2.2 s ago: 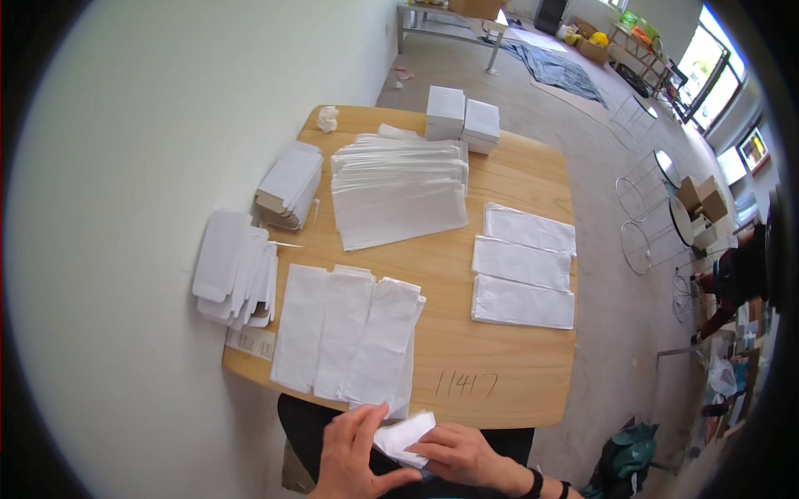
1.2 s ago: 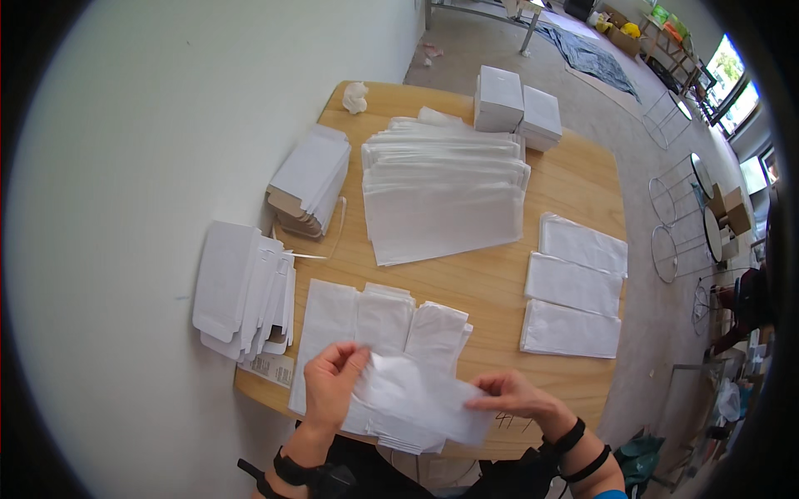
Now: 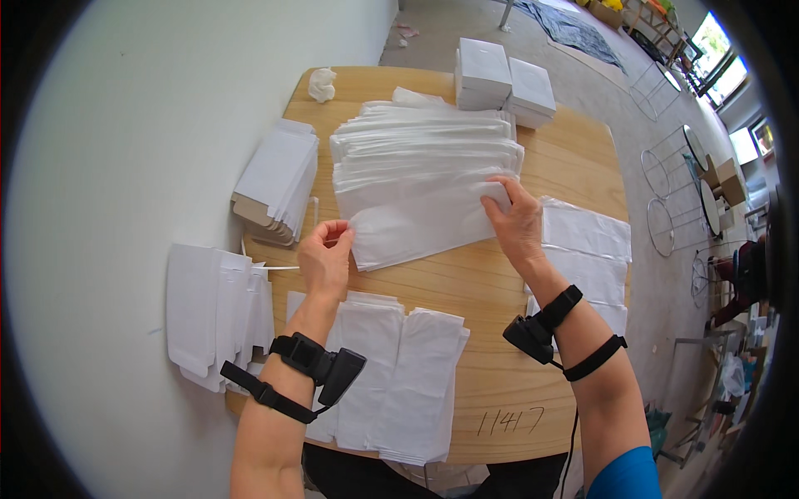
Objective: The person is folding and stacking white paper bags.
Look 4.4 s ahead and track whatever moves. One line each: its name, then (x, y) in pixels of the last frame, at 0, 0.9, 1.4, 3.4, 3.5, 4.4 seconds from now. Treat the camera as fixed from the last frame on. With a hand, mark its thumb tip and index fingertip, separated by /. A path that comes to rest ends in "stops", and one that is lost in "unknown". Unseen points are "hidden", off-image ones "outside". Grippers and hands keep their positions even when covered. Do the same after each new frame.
loose stack of white paper bags: (424, 387) (424, 387) (424, 387) (529, 449) (530, 452) (537, 495)
left hand: (352, 229)/(348, 228) (503, 456)/(509, 440) (496, 435)/(504, 416) (392, 417)/(370, 394) (390, 412)/(369, 389) (453, 488)/(433, 436)
right hand: (488, 199)/(492, 182) (576, 407)/(582, 395) (572, 398)/(579, 384) (574, 408)/(575, 397) (582, 418)/(582, 408) (562, 459)/(567, 452)

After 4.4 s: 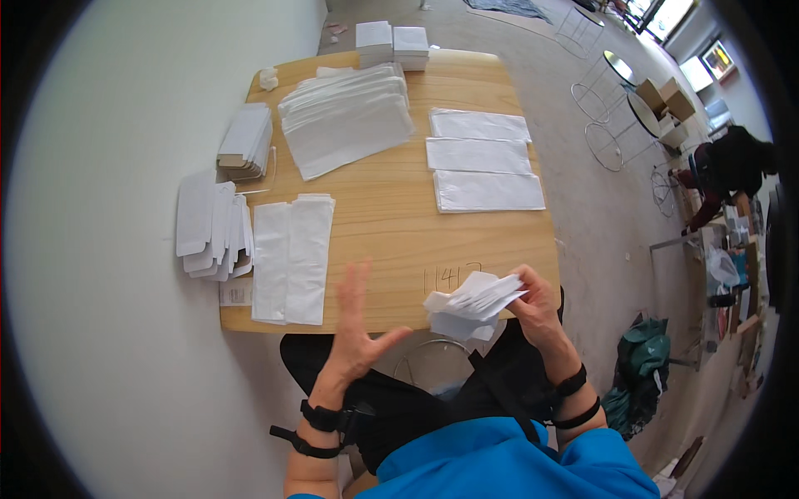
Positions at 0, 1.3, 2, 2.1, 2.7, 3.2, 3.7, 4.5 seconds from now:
loose stack of white paper bags: (474, 303) (449, 302) (451, 306) (452, 305) (454, 305) (471, 281) (457, 287) (454, 288)
left hand: (406, 328)/(370, 267) (400, 302)/(399, 291) (389, 298)/(393, 298) (395, 305)/(394, 301) (396, 307)/(398, 301) (397, 298)/(399, 287) (388, 301)/(404, 296) (401, 296)/(380, 294)
right hand: (502, 287)/(506, 281) (496, 304)/(496, 292) (501, 303)/(502, 291) (500, 303)/(502, 290) (501, 301)/(502, 289) (520, 281)/(526, 274) (516, 292)/(515, 287) (502, 271)/(515, 272)

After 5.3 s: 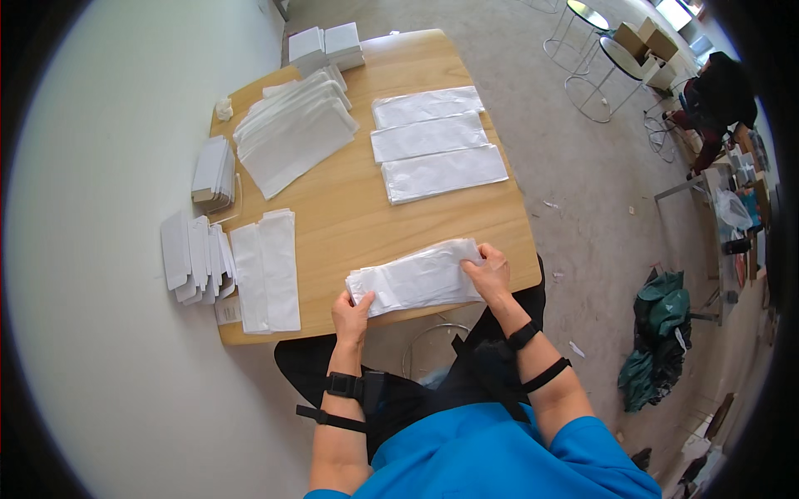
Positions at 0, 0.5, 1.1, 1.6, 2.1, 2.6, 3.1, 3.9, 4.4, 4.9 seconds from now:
loose stack of white paper bags: (415, 278) (439, 226) (436, 223) (439, 227) (439, 227) (439, 227) (433, 236) (430, 203) stops
neat stack of white paper bags: (444, 173) (444, 173) (444, 173) (444, 173) (439, 159) (437, 142) stops
white paper bag: hidden hidden hidden hidden hidden hidden hidden (430, 206) (426, 206) (419, 251)
left hand: (372, 293)/(367, 287) (397, 241)/(393, 235) (390, 231)/(389, 228) (404, 212)/(411, 178) (402, 185)/(408, 170) (364, 208)/(350, 197) (383, 254)/(368, 250) (360, 244)/(362, 242) (379, 214)/(373, 218) (365, 264)/(368, 265)
right hand: (467, 261)/(473, 256) (484, 214)/(490, 210) (479, 216)/(484, 212) (480, 189)/(464, 171) (475, 178)/(459, 162) (495, 190)/(497, 174) (485, 245)/(500, 231) (416, 213)/(422, 206) (421, 205)/(427, 205) (474, 234)/(458, 230)

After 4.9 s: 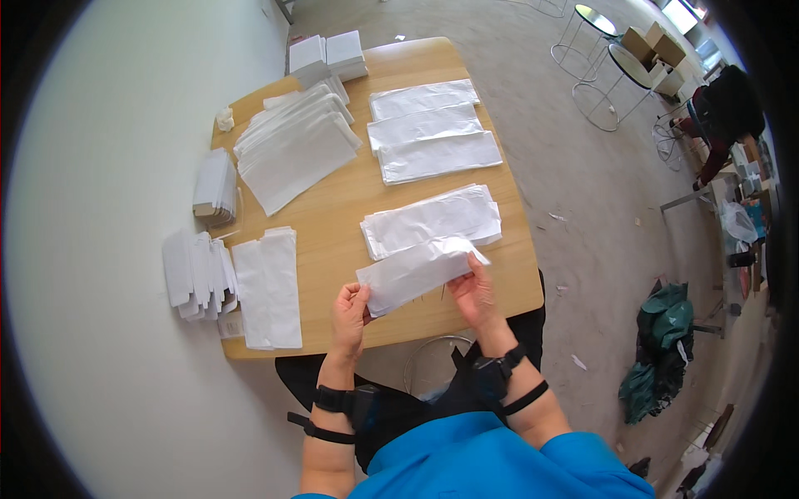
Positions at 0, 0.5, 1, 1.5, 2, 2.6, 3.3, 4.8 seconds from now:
white paper bag: (419, 271) (441, 291) (434, 291) (431, 291) (429, 291) (430, 290) (417, 297) (329, 310)
left hand: (364, 284)/(368, 284) (383, 299)/(371, 293) (487, 303)/(482, 292) (483, 294)/(478, 296) (476, 291)/(472, 293) (484, 299)/(480, 293) (444, 288)/(446, 285) (266, 327)/(269, 323)
right hand: (476, 254)/(460, 248) (498, 282)/(495, 285) (500, 292)/(500, 278) (493, 295)/(498, 282) (491, 295)/(497, 280) (492, 297)/(499, 279) (501, 293)/(510, 276) (529, 281)/(539, 267)

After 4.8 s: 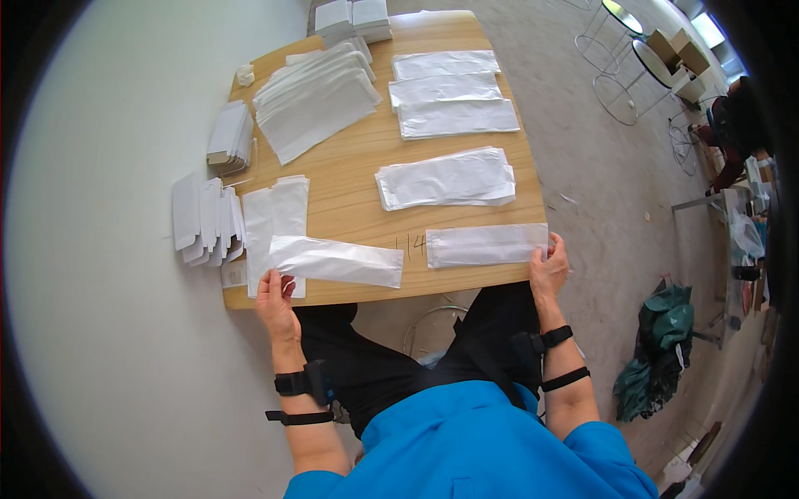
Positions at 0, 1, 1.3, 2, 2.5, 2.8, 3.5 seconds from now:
white paper bag: (337, 261) (470, 250) (473, 250) (441, 251) (452, 248) stops
white paper bag: (487, 245) (474, 237) (474, 237) (526, 237) (599, 255) (602, 306) (511, 292)
left hand: (271, 273)/(274, 270) (428, 286)/(406, 255) (415, 297)/(398, 262) (394, 307)/(392, 267) (471, 280)/(458, 246) (489, 267)/(512, 269) (428, 284)/(436, 285)
right hand: (539, 250)/(549, 237) (480, 250)/(483, 237) (486, 274)/(503, 238) (537, 238)/(542, 238) (609, 248)/(600, 237) (625, 281)/(605, 258) (564, 273)/(556, 274)

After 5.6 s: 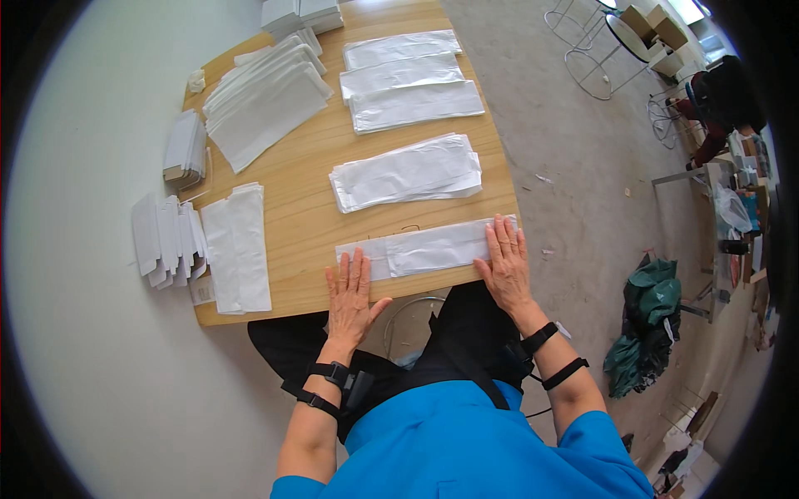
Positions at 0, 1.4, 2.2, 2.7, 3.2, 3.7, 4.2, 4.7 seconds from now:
white paper bag: (375, 258) (375, 258) (372, 258) (372, 257) (366, 259) (363, 259) (371, 259) (418, 272)

